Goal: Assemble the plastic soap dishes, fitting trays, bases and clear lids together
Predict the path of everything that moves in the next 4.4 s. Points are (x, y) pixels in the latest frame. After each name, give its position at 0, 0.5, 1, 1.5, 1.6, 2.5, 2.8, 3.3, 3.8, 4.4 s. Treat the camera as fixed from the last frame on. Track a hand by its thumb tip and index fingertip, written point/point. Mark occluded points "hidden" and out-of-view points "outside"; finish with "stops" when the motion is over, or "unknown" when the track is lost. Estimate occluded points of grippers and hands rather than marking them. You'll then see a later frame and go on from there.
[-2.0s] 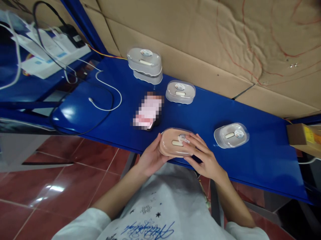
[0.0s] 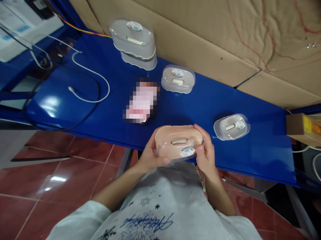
peach soap dish with clear lid: (179, 143) (180, 142) (179, 142) (178, 139) (179, 137) (178, 143) (179, 147) (180, 153) stops
left hand: (169, 160)/(169, 129) (173, 161)/(171, 131) (171, 158)/(171, 131) (160, 127)/(168, 126) (159, 127)/(165, 121) (174, 151)/(164, 120) (174, 158)/(165, 129) (175, 163)/(174, 136) (173, 163)/(170, 135) (173, 166)/(169, 138)
right hand: (198, 147)/(195, 127) (199, 148)/(199, 127) (198, 150)/(196, 128) (181, 162)/(188, 130) (183, 154)/(187, 128) (185, 170)/(191, 131) (187, 160)/(193, 137) (189, 166)/(190, 142) (193, 176)/(192, 139) (194, 174)/(190, 139)

